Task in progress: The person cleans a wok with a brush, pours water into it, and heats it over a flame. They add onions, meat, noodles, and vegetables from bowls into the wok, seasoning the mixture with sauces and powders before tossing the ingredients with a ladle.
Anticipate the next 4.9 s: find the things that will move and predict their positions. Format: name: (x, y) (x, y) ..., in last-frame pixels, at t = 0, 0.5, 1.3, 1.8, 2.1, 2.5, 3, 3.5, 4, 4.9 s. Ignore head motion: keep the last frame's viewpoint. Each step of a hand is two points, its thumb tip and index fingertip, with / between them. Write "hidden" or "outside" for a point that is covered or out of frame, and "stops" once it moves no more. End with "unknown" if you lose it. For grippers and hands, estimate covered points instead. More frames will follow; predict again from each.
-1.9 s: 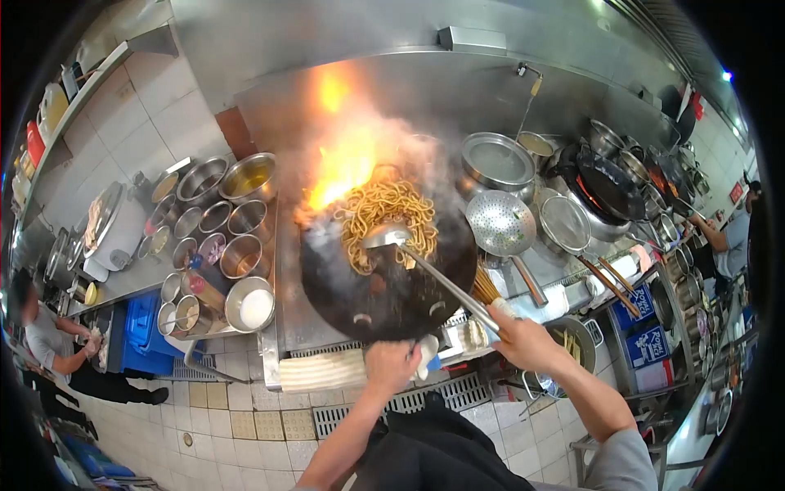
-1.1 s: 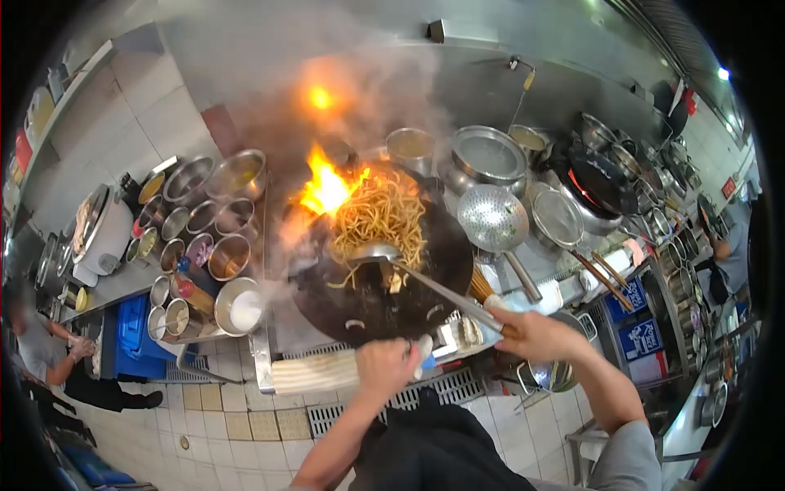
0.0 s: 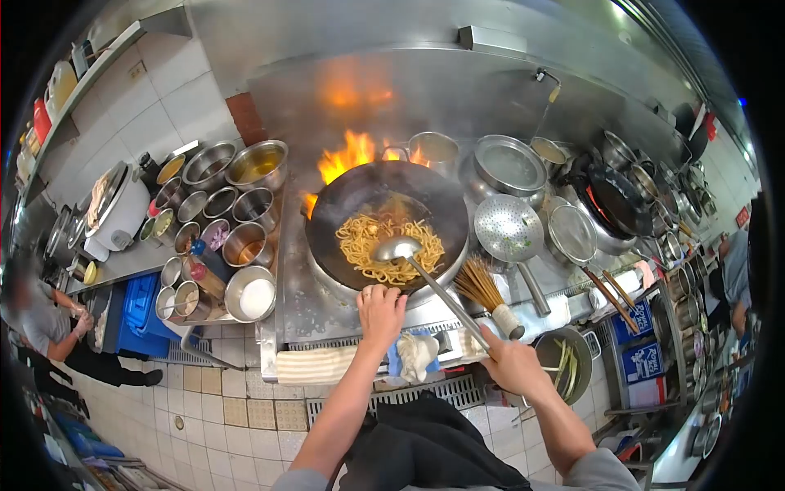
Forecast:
long metal ladle: (439, 291) (431, 261) (425, 280) (433, 289) (439, 250) (446, 278) (430, 232) (445, 277) (463, 292) (476, 261)
left hand: (405, 300)/(397, 294) (387, 363)/(381, 353) (374, 410)/(368, 403) (417, 413)/(413, 408) (456, 402)/(451, 387) (465, 391)/(461, 372) (462, 385)/(460, 371) (464, 385)/(460, 369) (463, 385)/(460, 369) (468, 390)/(464, 372)
right hand: (489, 360)/(488, 325) (460, 331)/(466, 299) (463, 343)/(466, 314) (479, 349)/(478, 320) (467, 315)/(474, 286) (502, 346)/(501, 317) (452, 282)/(453, 263) (513, 323)/(502, 294) (535, 346)/(529, 315) (497, 335)/(502, 306)

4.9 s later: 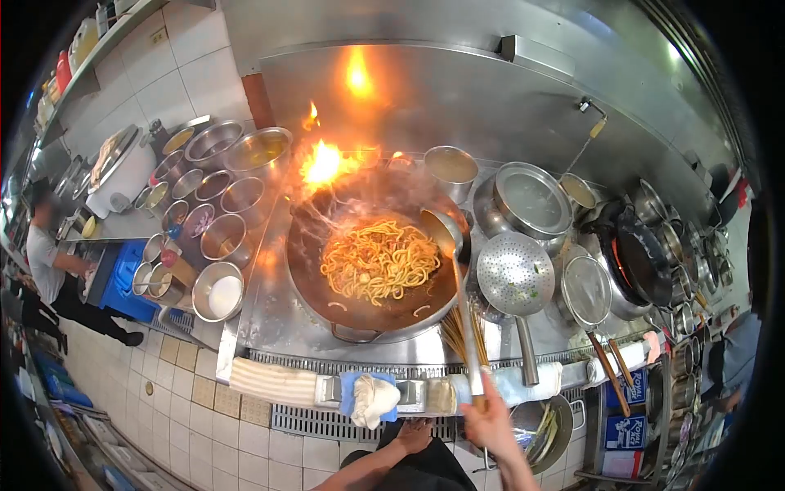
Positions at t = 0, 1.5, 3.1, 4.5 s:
long metal ladle: (465, 313) (415, 329) (421, 339) (429, 313)
right hand: (462, 412)/(479, 376) (428, 387)/(434, 370) (420, 423)/(427, 414) (440, 376)/(442, 362)

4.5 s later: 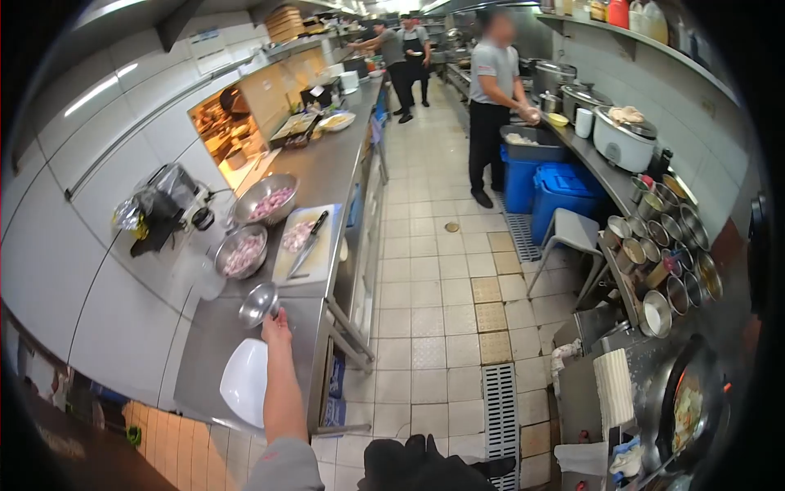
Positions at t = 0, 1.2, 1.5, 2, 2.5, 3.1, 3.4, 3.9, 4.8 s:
black wok: (689, 405) (689, 405) (689, 405) (689, 405) (685, 415) (690, 419) (683, 425) (693, 424) (706, 407)
long metal ladle: (666, 464) (692, 458) hidden (704, 439) hidden hidden hidden hidden hidden
crumpled white cloth: (628, 459) (628, 459) (631, 462) (648, 429) (652, 431) (656, 432) (631, 442) (644, 438) (663, 420)
left hand: (267, 310)/(271, 310) (655, 435)/(659, 424) (633, 475)/(647, 456) (669, 421)/(660, 430) (668, 428)/(666, 429) (671, 433)/(671, 432) (648, 443)/(648, 442) (661, 437)/(661, 437) (678, 420)/(674, 421)
right hand: outside outside outside/(667, 488) (661, 476)/(673, 470) unknown

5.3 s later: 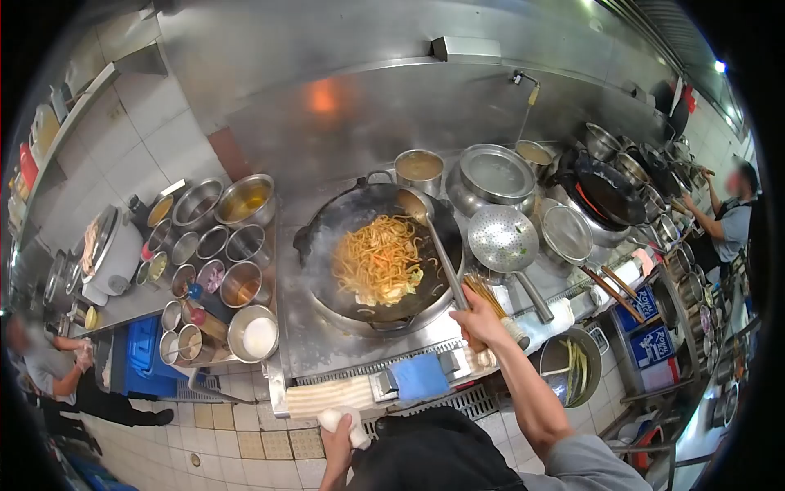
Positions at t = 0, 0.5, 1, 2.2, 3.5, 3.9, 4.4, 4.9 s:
black wok: (381, 253) (381, 253) (381, 253) (385, 255) (392, 284) (392, 283) (381, 255) (382, 253)
long metal ladle: (445, 264) (419, 287) (433, 323) (520, 287) (450, 308) (445, 300) (468, 299) (452, 266)
crumpled white cloth: (345, 425) (345, 429) (350, 413) (380, 336) (395, 392) (394, 385) (378, 330) (425, 365)
left hand: (346, 417)/(341, 410) (346, 419)/(340, 413) (352, 405)/(346, 398) (372, 318)/(386, 325) (394, 377)/(396, 374) (396, 376)/(394, 369) (381, 318)/(381, 320) (429, 383)/(419, 357)
right hand: (451, 313)/(455, 284) (495, 321)/(477, 297) (489, 378)/(482, 349) (607, 319)/(577, 290) (509, 364)/(499, 327) (506, 359)/(497, 323) (508, 363)/(509, 330) (463, 317)/(464, 287)

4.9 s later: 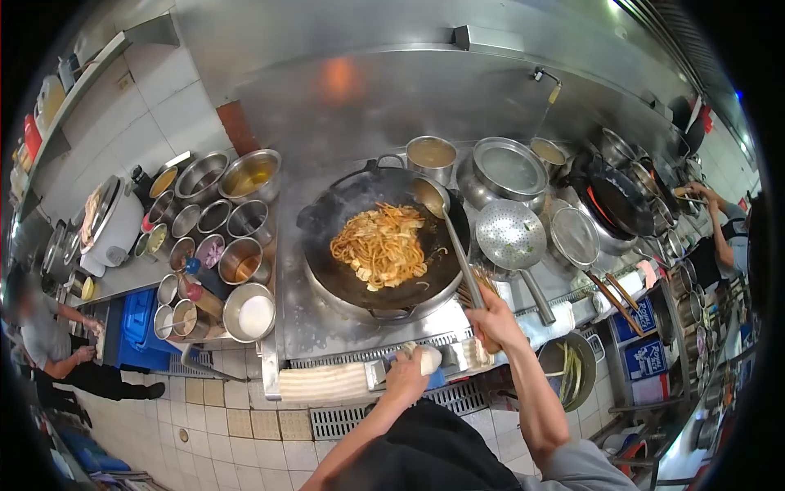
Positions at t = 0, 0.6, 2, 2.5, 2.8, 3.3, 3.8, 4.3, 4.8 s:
long metal ladle: (460, 258) (442, 268) (452, 272) (476, 293) (506, 275) (526, 299) (520, 303) stops
left hand: (425, 376)/(418, 349) (384, 421)/(367, 400) (351, 439)/(342, 429) (341, 460)/(333, 458) (345, 461)/(337, 460) (331, 464)/(331, 466) (263, 384)/(256, 378) (192, 281)/(193, 272) (194, 280)/(189, 275)
right hand: (467, 313)/(471, 281) (509, 316)/(499, 289) (472, 341)/(474, 312) (500, 373)/(503, 342) (513, 358)/(520, 325) (537, 362)/(546, 336) (530, 367)/(550, 350) (525, 426)/(549, 417) (501, 439)/(528, 430)

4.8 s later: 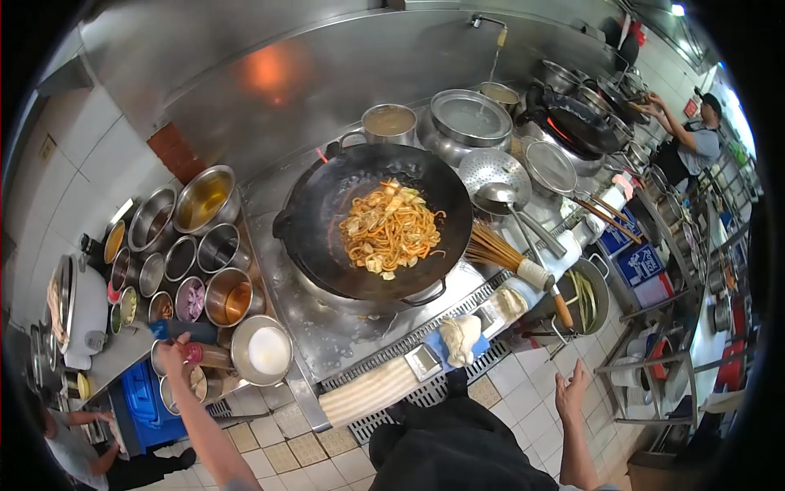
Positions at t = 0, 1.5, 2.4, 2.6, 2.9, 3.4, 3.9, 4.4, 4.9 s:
long metal ladle: (530, 245) (530, 245) (530, 245) (527, 237) (532, 221) (270, 219) (228, 220) (426, 249) (461, 278)
dark sauce bottle with blue cap: (186, 331) (136, 326) (201, 329) stops
left hand: (186, 338)/(178, 334) (134, 314)/(119, 308) (190, 334)/(180, 317) (166, 346)/(157, 336) (237, 438)/(231, 433) (381, 416)/(358, 404) (382, 417)/(355, 404) (384, 418)/(359, 403) (383, 417)/(360, 401)
right hand: (560, 377)/(580, 360) (529, 379)/(544, 359) (575, 323)/(596, 307) (553, 309)/(558, 294) (561, 290)/(562, 283) (308, 278)/(305, 269) (226, 248)/(228, 256) (486, 347)/(474, 322) (527, 354)/(504, 336)

